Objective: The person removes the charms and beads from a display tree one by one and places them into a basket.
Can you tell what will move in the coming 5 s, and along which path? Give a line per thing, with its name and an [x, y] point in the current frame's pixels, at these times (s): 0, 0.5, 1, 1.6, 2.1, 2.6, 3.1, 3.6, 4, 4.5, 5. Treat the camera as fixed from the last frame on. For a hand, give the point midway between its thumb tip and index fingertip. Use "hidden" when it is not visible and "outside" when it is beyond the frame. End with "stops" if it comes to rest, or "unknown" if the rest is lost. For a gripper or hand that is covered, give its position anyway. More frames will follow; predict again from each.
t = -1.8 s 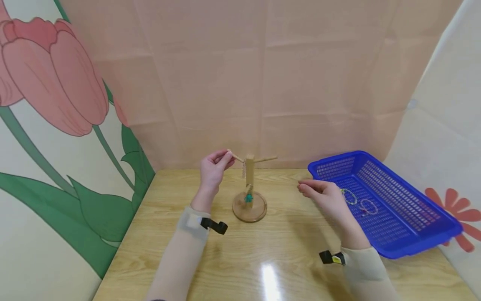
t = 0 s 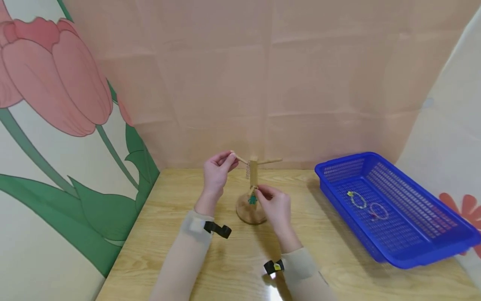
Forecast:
green keychain charm: [253, 199] [253, 199] [254, 199] [254, 200] [254, 199] [253, 200] [252, 203] [249, 205] [254, 205] [260, 203] [264, 203]
right hand: [265, 188] [266, 189] [266, 189] [267, 189] [266, 190] [265, 191] [263, 192] [262, 195] [267, 195] [273, 192] [276, 191]

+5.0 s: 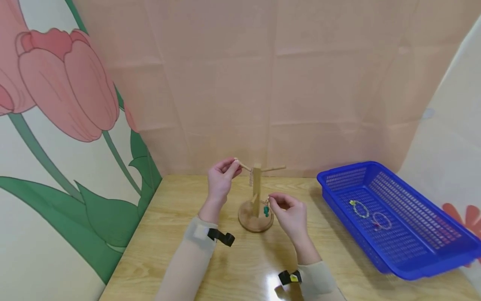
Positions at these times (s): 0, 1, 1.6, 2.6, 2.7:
green keychain charm: [266, 210] [272, 205] [293, 194] [325, 191] [329, 192]
right hand: [278, 198] [284, 193] [308, 181] [342, 178] [344, 178]

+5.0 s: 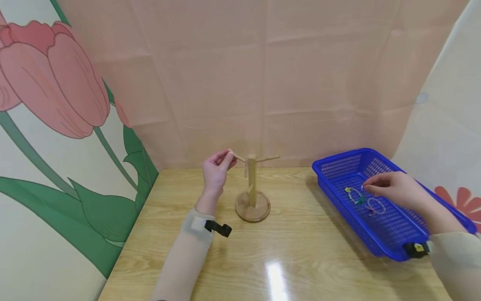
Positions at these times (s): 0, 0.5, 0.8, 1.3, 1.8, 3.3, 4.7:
green keychain charm: [361, 200] [363, 203] [366, 206] [365, 206] [364, 212] [354, 206] [354, 206]
left hand: [241, 152] [241, 152] [241, 152] [242, 152] [242, 152] [241, 152] [245, 166]
right hand: [373, 188] [376, 192] [377, 196] [377, 195] [374, 203] [359, 195] [362, 170]

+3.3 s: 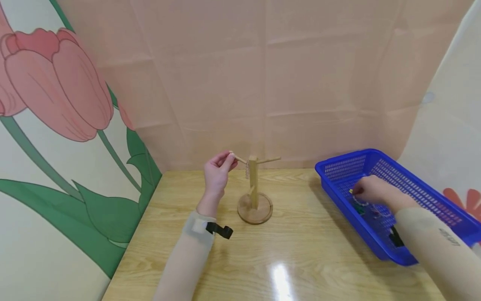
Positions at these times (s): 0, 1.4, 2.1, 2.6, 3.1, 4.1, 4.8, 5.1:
left hand: [242, 154] [246, 168] [257, 191] [257, 194] [253, 192] [241, 182] stops
right hand: [363, 197] [366, 171] [335, 171] [317, 176] [310, 178] [289, 173] [267, 169] [263, 170]

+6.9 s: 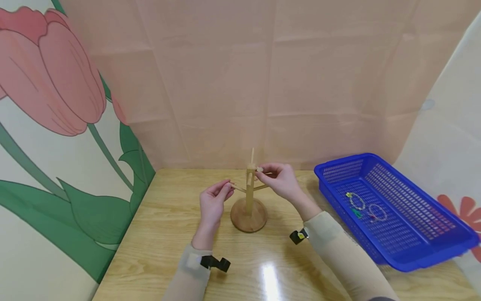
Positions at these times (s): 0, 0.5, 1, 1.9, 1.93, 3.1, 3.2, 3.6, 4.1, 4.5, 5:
pale bead bracelet: [253, 175] [253, 176] [253, 175] [255, 168] [255, 168] [256, 161] [255, 161] [255, 159] [255, 156] [257, 154] [265, 156]
right hand: [265, 173] [266, 173] [266, 172] [266, 166] [267, 166] [268, 158] [269, 158] [269, 156] [269, 153] [270, 151] [274, 151]

